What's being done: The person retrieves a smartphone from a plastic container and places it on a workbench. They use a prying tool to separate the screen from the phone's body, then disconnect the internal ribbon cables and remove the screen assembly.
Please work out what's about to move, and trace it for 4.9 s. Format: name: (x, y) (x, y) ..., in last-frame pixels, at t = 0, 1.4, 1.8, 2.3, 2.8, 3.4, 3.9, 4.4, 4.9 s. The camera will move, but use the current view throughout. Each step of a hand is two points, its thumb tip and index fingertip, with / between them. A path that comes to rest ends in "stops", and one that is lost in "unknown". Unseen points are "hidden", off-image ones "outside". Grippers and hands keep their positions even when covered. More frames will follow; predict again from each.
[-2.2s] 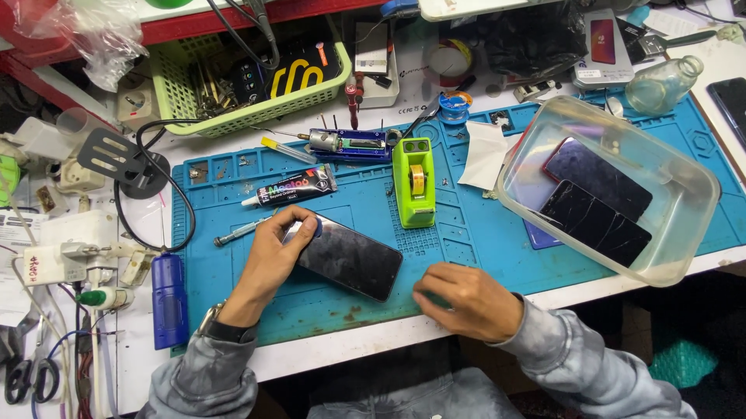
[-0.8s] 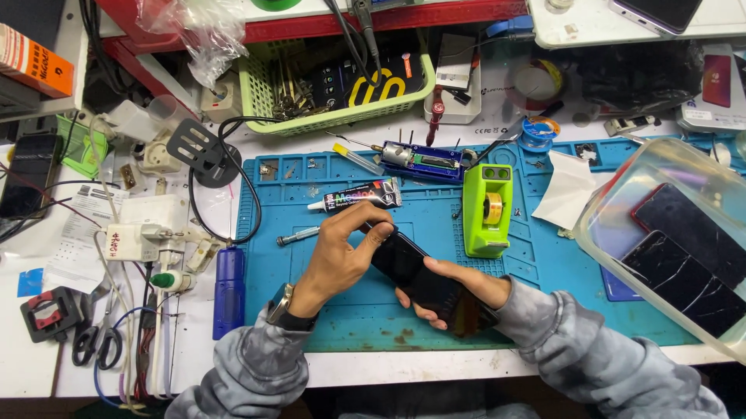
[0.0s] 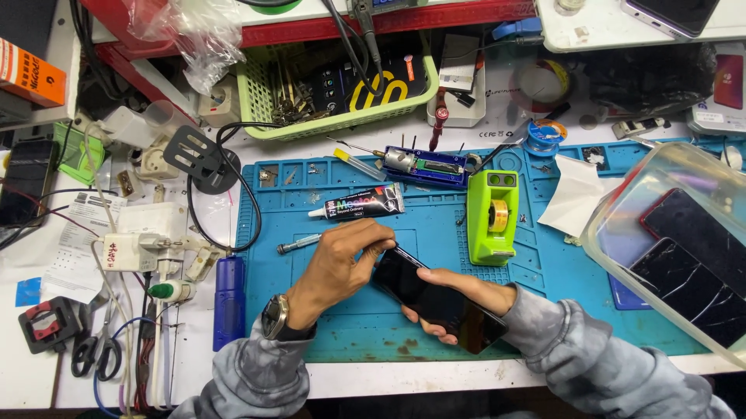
left hand: (387, 241)/(391, 244) (384, 247)/(386, 249) (384, 250)/(382, 255) (384, 255)/(375, 265) (382, 256)/(367, 270) (381, 257)/(366, 272) (385, 247)/(383, 246) (379, 239)/(385, 244) (380, 246)/(375, 249)
right hand: (416, 269)/(415, 321) (421, 261)/(412, 317) (421, 261)/(410, 315) (421, 261)/(405, 310) (422, 260)/(412, 321) (423, 259)/(411, 323) (433, 253)/(387, 267) (436, 244)/(384, 282) (438, 251)/(388, 272)

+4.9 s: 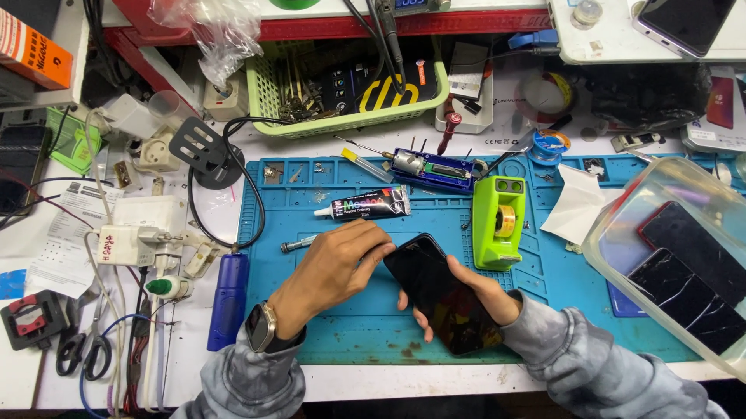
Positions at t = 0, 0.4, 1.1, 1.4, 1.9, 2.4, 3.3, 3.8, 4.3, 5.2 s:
black smartphone: (441, 293) (441, 292) (442, 295) (442, 296) (442, 298) (445, 290) (450, 297) (447, 296) (450, 292) (455, 284)
left hand: (391, 249)/(386, 252) (389, 251)/(378, 257) (387, 254)/(371, 265) (387, 255)/(375, 265) (388, 260)/(374, 269) (392, 244)/(395, 253) (403, 265)/(401, 266) (391, 262)/(400, 264) (407, 263)/(411, 264) (414, 263)/(411, 266)
right hand: (449, 255)/(396, 275) (442, 250)/(403, 305) (440, 249)/(405, 311) (440, 251)/(405, 312) (439, 253)/(404, 314) (464, 256)/(402, 282) (491, 299)/(417, 262) (479, 304)/(414, 257) (482, 305)/(423, 256) (457, 279)/(456, 278)

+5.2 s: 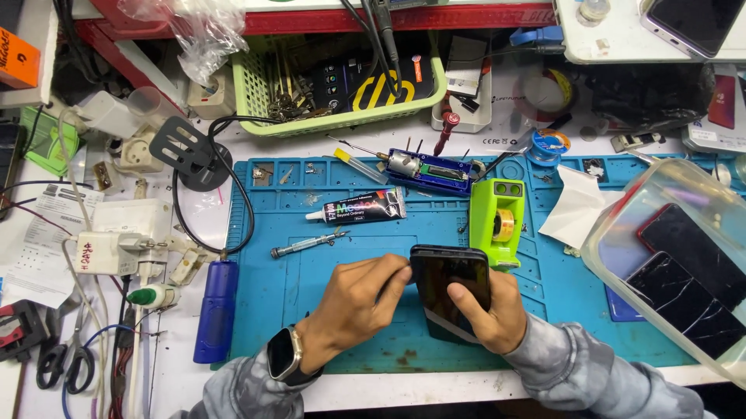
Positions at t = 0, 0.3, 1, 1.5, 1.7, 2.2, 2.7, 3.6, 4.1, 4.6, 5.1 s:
black smartphone: (451, 291) (454, 289) (470, 267) (476, 316) (473, 321) (471, 322) (444, 331) (449, 331) (448, 319) (413, 268) (409, 264)
black phone back cover: hidden hidden hidden (503, 312) (503, 315) (507, 314) (489, 317) (507, 322) (528, 320) (523, 306) (500, 307)
blue prying pick: hidden hidden hidden hidden hidden (413, 270) (402, 240) (381, 187) stops
left hand: (409, 272)/(406, 276) (416, 279)/(411, 284) (412, 266)/(416, 273) (397, 266)/(414, 278) (402, 265)/(413, 278) (383, 255)/(403, 266) (410, 261)/(413, 267) (416, 335)/(429, 277) (436, 324)/(446, 312) (419, 297)/(411, 273) (405, 281)/(405, 264)
right hand: (453, 286)/(452, 284) (458, 280)/(462, 289) (469, 279)/(475, 267) (476, 332)/(481, 289) (471, 335)/(463, 309) (470, 357)/(476, 314) (472, 369)/(468, 317) (507, 385)/(485, 314) (472, 339)/(487, 304) (449, 340)/(523, 284) (444, 370)/(499, 299)

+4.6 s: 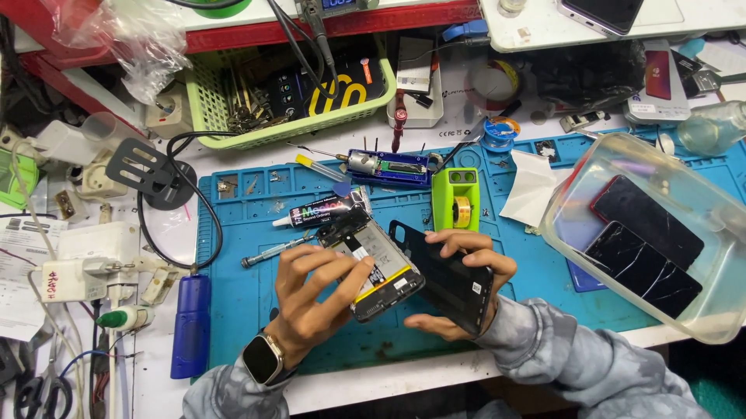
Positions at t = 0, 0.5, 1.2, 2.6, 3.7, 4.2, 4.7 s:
black smartphone: (369, 261) (365, 257) (361, 256) (367, 268) (378, 281) (404, 255) (398, 264)
black phone back cover: (443, 277) (433, 283) (417, 299) (394, 292) (373, 270) (373, 270) (327, 265)
left hand: (379, 288)/(368, 265) (363, 274)/(360, 258) (362, 269)/(357, 254) (383, 292)/(369, 278) (393, 305)/(387, 297) (357, 246)/(343, 240) (328, 240)/(325, 246)
right hand: (408, 325)/(470, 263) (411, 356)/(454, 280) (406, 383)/(440, 308) (405, 345)/(404, 341) (428, 259)/(393, 265) (410, 264)/(387, 243) (408, 274)/(388, 246)

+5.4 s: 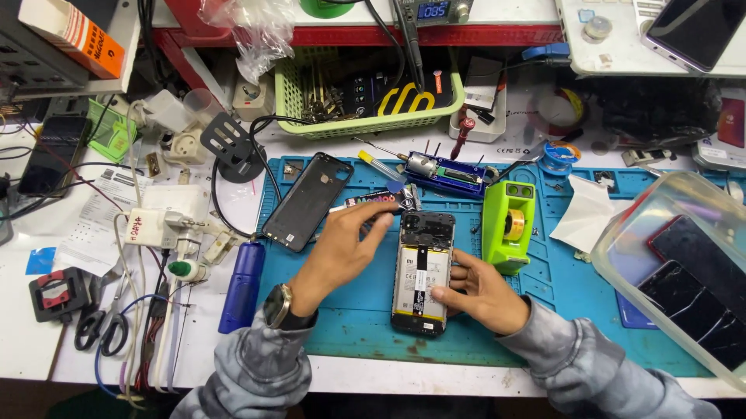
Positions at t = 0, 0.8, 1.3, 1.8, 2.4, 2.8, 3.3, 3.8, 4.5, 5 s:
black smartphone: (422, 272) (415, 291) stops
silver precision screwdriver: (324, 233) (324, 233) (334, 232) (344, 231) (358, 233) (347, 221) (360, 211) hidden hidden hidden
left hand: (389, 215)/(398, 208) (397, 246)/(403, 230) (378, 235)/(381, 229) (333, 235)/(337, 222) (351, 229)/(346, 230) (334, 212)/(329, 209) (351, 187)/(342, 190) (390, 226)/(379, 226) (401, 241)/(422, 228) (402, 242)/(413, 238)
right hand: (431, 294)/(427, 252) (434, 292)/(441, 287) (435, 288)/(443, 286) (426, 266)/(419, 241) (426, 263)/(420, 244) (430, 266)/(422, 244) (427, 261)/(413, 242) (427, 259)/(420, 242) (431, 261)/(424, 252) (433, 255)/(430, 252)

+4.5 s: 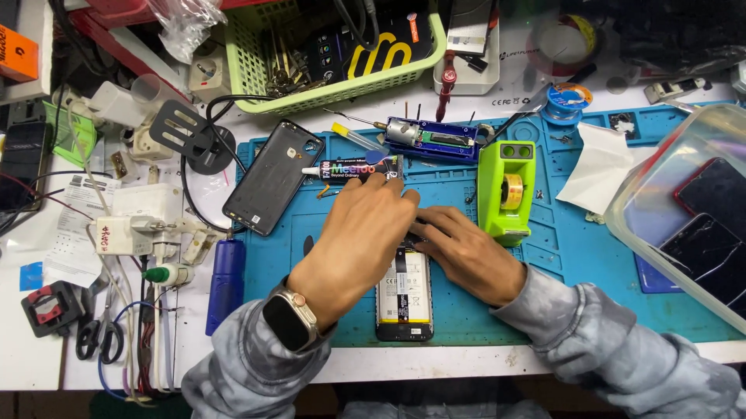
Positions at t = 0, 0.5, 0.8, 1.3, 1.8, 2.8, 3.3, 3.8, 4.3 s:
left hand: (382, 225)/(404, 209) (383, 226)/(395, 221) (379, 228)/(397, 213) (388, 217)/(397, 207) (413, 207)/(391, 199) (372, 230)/(389, 218) (367, 227)/(382, 220) (361, 238)/(390, 222) (371, 243)/(395, 227)

